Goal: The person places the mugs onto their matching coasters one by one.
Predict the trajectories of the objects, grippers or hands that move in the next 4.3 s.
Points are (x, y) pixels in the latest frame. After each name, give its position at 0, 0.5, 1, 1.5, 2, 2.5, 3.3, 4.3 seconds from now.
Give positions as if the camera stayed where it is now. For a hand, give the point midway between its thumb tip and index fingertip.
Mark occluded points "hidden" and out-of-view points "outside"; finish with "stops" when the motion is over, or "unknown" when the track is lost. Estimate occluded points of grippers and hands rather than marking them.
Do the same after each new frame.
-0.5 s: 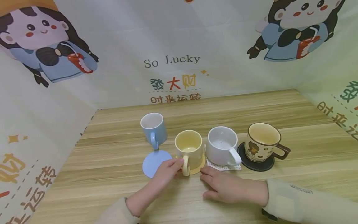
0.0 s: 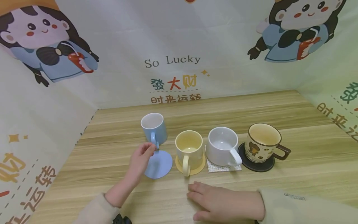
left hand: (153, 143) (152, 139) (150, 137) (155, 136) (155, 134) (154, 134) (150, 133) (144, 141)
right hand: (185, 197) (162, 198) (155, 186) stops

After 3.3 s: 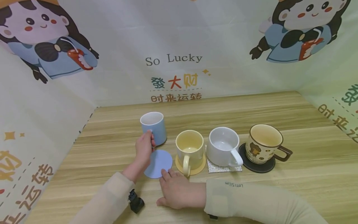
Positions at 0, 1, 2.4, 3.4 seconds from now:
light blue mug: (154, 128) (152, 134) (152, 147) hidden
left hand: (150, 132) (144, 141) (143, 154) unknown

